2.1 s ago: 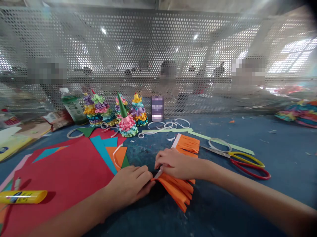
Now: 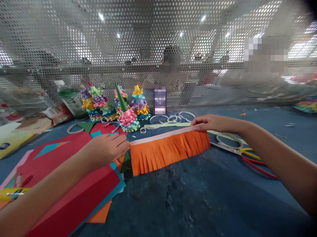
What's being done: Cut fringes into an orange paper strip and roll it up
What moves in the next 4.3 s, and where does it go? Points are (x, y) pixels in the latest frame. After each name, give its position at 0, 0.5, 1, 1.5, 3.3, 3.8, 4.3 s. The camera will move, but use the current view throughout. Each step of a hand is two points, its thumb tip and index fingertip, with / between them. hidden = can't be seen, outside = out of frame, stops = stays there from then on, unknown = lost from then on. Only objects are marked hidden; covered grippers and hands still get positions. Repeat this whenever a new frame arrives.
orange fringed paper strip: (167, 149) (175, 155) (179, 152) (178, 152) (166, 158) (181, 135) (260, 207)
left hand: (126, 148)/(124, 147) (139, 159)/(141, 155) (145, 178)/(148, 171) (149, 187)/(153, 186) (143, 149)/(151, 127) (175, 150)/(180, 141) outside/(217, 200)
right hand: (192, 129)/(192, 132) (187, 130)/(181, 131) (159, 156)/(146, 155) (136, 157)/(144, 156) (135, 65)/(133, 72) (283, 10)/(238, 28) outside/(302, 168)

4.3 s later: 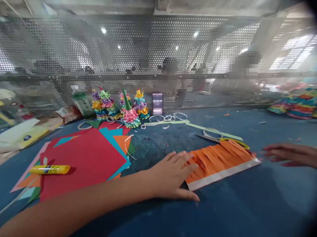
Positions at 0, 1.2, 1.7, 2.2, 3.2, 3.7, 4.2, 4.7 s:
orange fringed paper strip: (220, 163) hidden (186, 202) (211, 161) (184, 150) (188, 143) (184, 141) (183, 140)

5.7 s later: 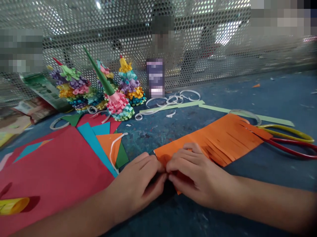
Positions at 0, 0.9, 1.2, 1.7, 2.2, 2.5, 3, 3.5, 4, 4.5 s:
orange fringed paper strip: (211, 144) (209, 146) (212, 147) (210, 147) (211, 149) (211, 148) (211, 149) (211, 150) (213, 150) (213, 150)
left hand: (164, 174)/(162, 181) (164, 185)/(167, 183) (166, 188)/(169, 185) (165, 180)/(167, 176) (166, 178)/(165, 175) (164, 175)/(162, 175) (162, 176)/(164, 175) (165, 181)/(165, 175) (165, 175)/(162, 174) (164, 177)/(163, 175)
right hand: (172, 175)/(171, 178) (181, 182)/(181, 189) (181, 182)/(182, 188) (174, 177)/(179, 182) (175, 173)/(176, 179) (172, 173)/(171, 176) (175, 175)/(173, 178) (176, 176)/(175, 178) (173, 170)/(171, 174) (177, 172)/(173, 176)

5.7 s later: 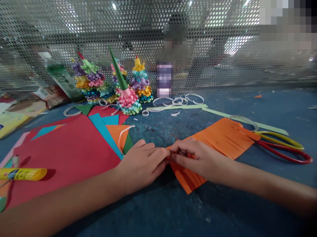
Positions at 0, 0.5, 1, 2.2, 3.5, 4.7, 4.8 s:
orange fringed paper strip: (213, 142) (212, 143) (212, 143) (212, 144) (203, 135) (194, 129) (194, 129)
left hand: (167, 159)/(166, 157) (168, 160)/(163, 160) (168, 162)/(164, 162) (168, 163)/(167, 161) (160, 150)/(156, 143) (166, 161)/(167, 159) (167, 157)/(166, 157)
right hand: (171, 156)/(172, 162) (173, 159)/(172, 160) (174, 159)/(173, 161) (175, 161)/(175, 166) (180, 145)/(176, 142) (175, 151)/(173, 155) (176, 154)/(173, 156)

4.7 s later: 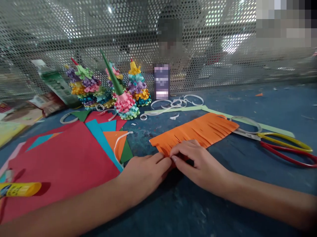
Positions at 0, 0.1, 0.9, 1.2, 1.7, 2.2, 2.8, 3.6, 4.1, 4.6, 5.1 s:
left hand: (166, 169)/(167, 167) (167, 165)/(166, 164) (170, 160)/(164, 166) (173, 163)/(165, 168) (171, 168)/(167, 173) (171, 165)/(164, 171) (167, 167)/(165, 173) (166, 169)/(165, 173) (164, 173)/(166, 173) stops
right hand: (175, 159)/(173, 163) (176, 161)/(173, 164) (171, 164)/(172, 167) (173, 166)/(172, 169) (174, 171)/(176, 176) (173, 168)/(170, 171) (172, 168)/(172, 171) (173, 168)/(171, 172) (176, 168)/(173, 173) (174, 169)/(174, 174) (173, 169)/(173, 172)

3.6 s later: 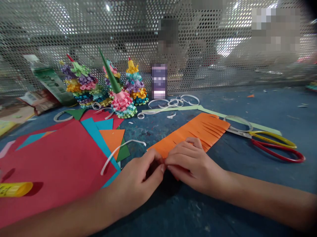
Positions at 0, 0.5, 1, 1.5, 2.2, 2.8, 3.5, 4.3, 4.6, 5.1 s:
orange fringed paper strip: (188, 136) (188, 136) (188, 137) (188, 137) (188, 138) (191, 140) (191, 140) (191, 139) (192, 140) (193, 142)

